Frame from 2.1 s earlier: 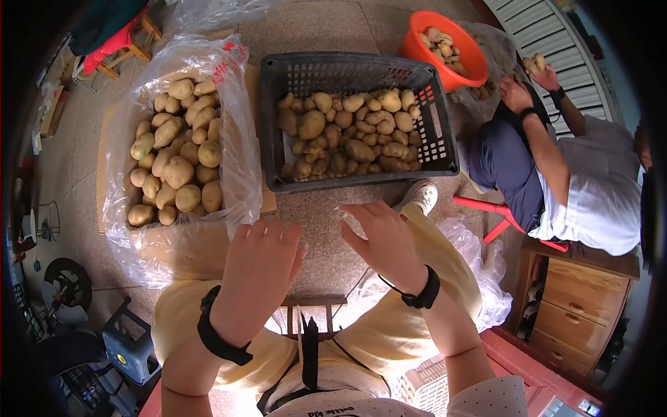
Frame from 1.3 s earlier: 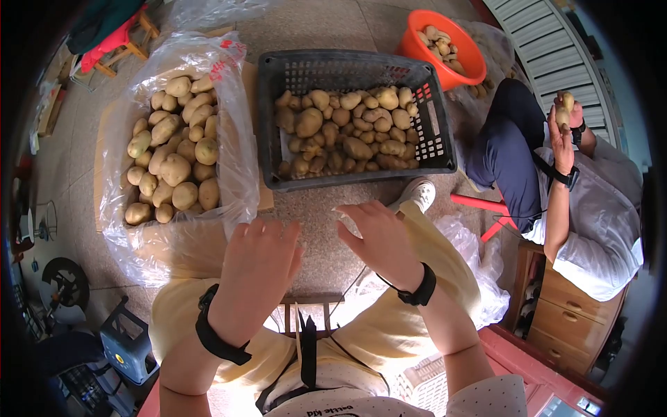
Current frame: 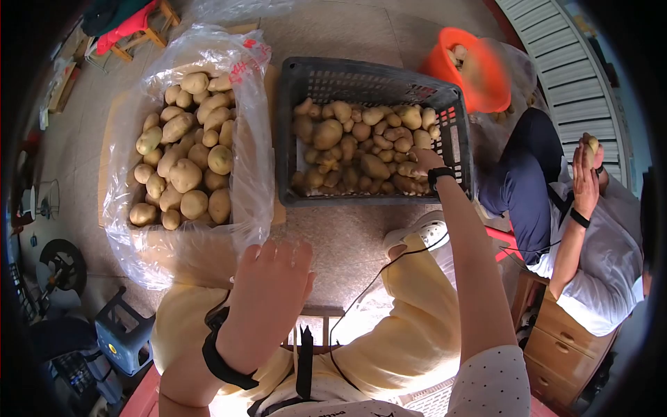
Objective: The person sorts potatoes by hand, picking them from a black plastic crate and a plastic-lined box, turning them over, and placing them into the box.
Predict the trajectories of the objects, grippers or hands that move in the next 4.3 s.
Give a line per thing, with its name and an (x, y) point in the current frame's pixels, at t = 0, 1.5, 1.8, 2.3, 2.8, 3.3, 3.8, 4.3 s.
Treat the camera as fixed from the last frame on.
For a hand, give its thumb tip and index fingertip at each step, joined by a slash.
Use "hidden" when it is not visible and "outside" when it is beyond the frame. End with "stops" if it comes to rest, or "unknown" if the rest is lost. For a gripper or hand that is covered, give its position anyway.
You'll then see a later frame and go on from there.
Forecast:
large oval tan potato: (412, 170) (392, 218) (325, 273) (308, 223) (312, 226) (324, 242) (350, 233) (340, 243)
left hand: (306, 278)/(302, 248) (308, 292)/(315, 232) (318, 335)/(356, 251) (295, 238)/(329, 228) (296, 218)/(343, 239) (314, 243)/(349, 250) (339, 292)/(315, 205) (352, 330)/(329, 243)
right hand: (414, 173)/(411, 152) (406, 245)/(390, 212) (343, 310)/(320, 272) (377, 276)/(339, 279) (338, 302)/(364, 253) (333, 294)/(349, 247) (380, 260)/(341, 247) (373, 254)/(318, 259)

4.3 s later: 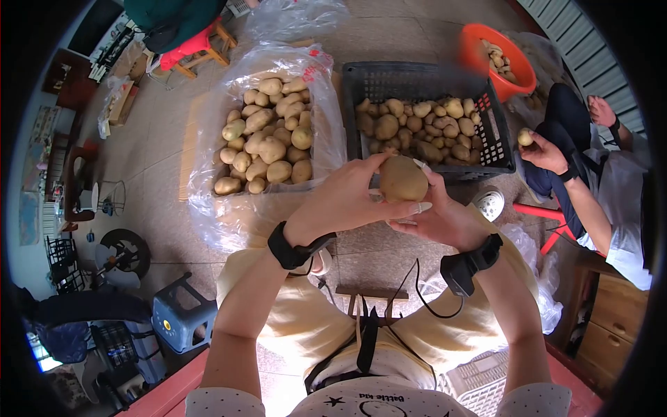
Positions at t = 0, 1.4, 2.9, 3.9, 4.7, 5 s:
large oval tan potato: (402, 180) (267, 98) stops
oblong yellow potato: (467, 126) (467, 126) (467, 126) (471, 127) (436, 156) (422, 157)
left hand: (414, 214)/(392, 161) (265, 118)/(246, 116) (394, 233)/(416, 201) (371, 211)/(397, 183) (502, 405)/(498, 383) (498, 416)/(505, 384)
right hand: (424, 163)/(385, 184) (410, 175)/(384, 183) (475, 133)/(474, 125) (468, 135)/(472, 119) (445, 168)/(450, 150) (429, 172)/(436, 153)

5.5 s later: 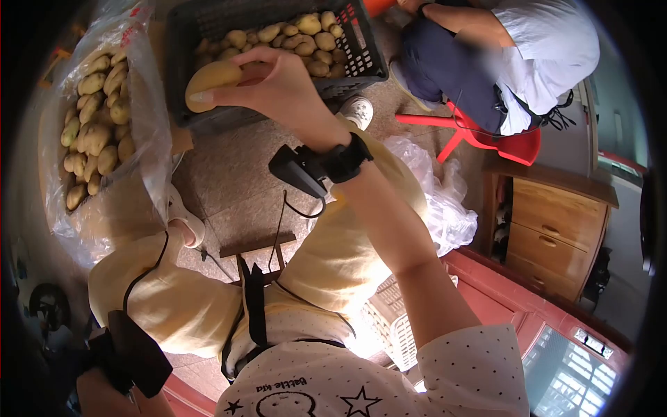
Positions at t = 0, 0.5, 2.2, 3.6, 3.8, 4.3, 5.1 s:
oblong yellow potato: (213, 85) (211, 78) (214, 90) (186, 124) (183, 118) (167, 126) (204, 101)
left hand: outside outside outside (188, 146)/(181, 96) (184, 132)/(179, 93) (154, 83)/(165, 115) (194, 130)/(184, 77)
right hand: (204, 106)/(229, 73) (205, 95)/(228, 62) (203, 107)/(227, 78) (192, 98)/(183, 128) (194, 86)/(179, 130) (188, 105)/(180, 97) (203, 72)/(190, 114)

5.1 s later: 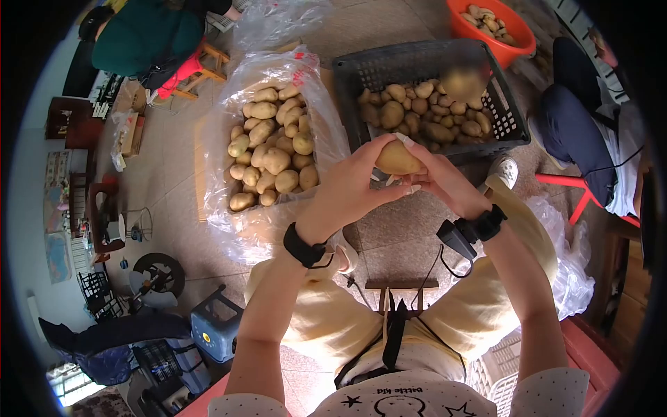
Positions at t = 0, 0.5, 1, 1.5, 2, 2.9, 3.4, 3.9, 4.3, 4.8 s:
oblong yellow potato: (399, 157) (371, 159) (238, 146) (242, 150) (246, 153) stops
rounded yellow potato: hidden hidden hidden hidden (481, 118) (480, 115) (468, 98) (407, 169) (394, 197) (409, 184)
left hand: (402, 183)/(392, 138) (378, 172)/(360, 143) (245, 145)/(223, 150) (267, 157)/(252, 153) (370, 205)/(367, 183) (372, 205)/(368, 180) (372, 198)/(368, 176) (404, 205)/(397, 147) (372, 158)/(378, 144) (396, 170)/(398, 161)
right hand: (411, 139)/(393, 168) (406, 144)/(388, 180) (398, 156)/(386, 181) (401, 163)/(386, 179) (416, 171)/(416, 168) (486, 130)/(482, 109) (471, 114)/(475, 93) (423, 169)/(420, 152) (401, 178)/(387, 187) (415, 156)/(394, 185)

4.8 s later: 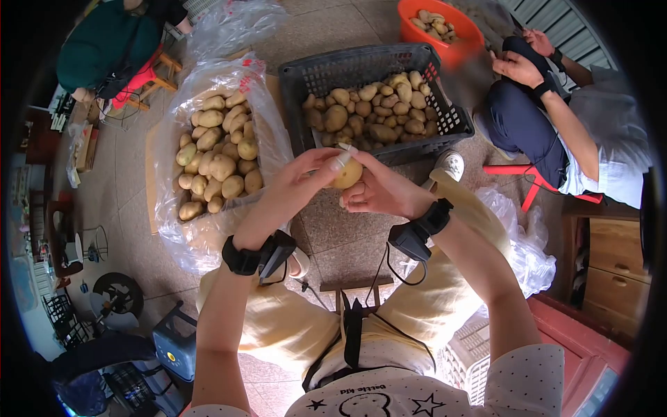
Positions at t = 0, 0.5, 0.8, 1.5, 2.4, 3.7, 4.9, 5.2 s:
rounded yellow potato: (343, 171) (329, 167) (327, 168) (344, 156) (342, 169) (218, 129) stops
left hand: (333, 163)/(336, 156) (335, 159)/(330, 163) (325, 151)/(326, 166) (321, 152)/(326, 176) (344, 187)/(324, 149) (275, 163)/(270, 146) (308, 185)/(313, 151) (304, 179)/(308, 146)
right hand: (352, 150)/(334, 180) (355, 146)/(335, 193) (350, 168)/(344, 136) (354, 160)/(336, 151) (355, 151)/(324, 186) (341, 169)/(332, 191) (412, 131)/(417, 120) (406, 126)/(415, 119)

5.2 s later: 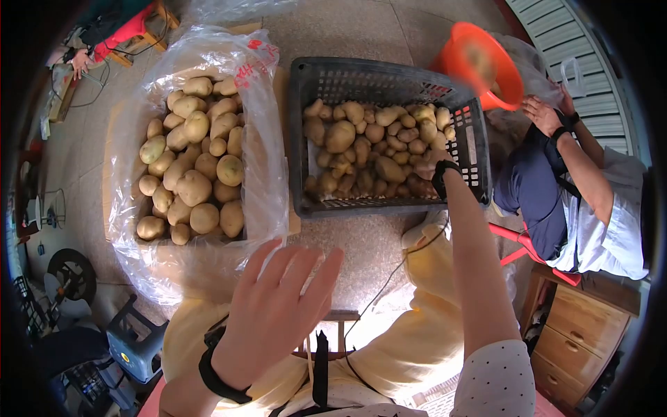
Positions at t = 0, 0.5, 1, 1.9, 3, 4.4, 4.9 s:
plump light brown potato: (425, 168) (417, 213) (364, 289) (333, 280) (398, 276) (222, 192) (168, 168)
left hand: (318, 286)/(337, 250) (342, 299)/(339, 242) (357, 311)/(350, 242) (317, 246)/(337, 231) (336, 251)/(330, 250) (248, 202)/(209, 159) (187, 161)/(161, 166)
right hand: (418, 169)/(429, 162) (445, 198)/(410, 197) (387, 260)/(351, 268) (385, 274)/(378, 246) (406, 285)/(374, 244) (372, 283)/(327, 281) (357, 280)/(327, 275)

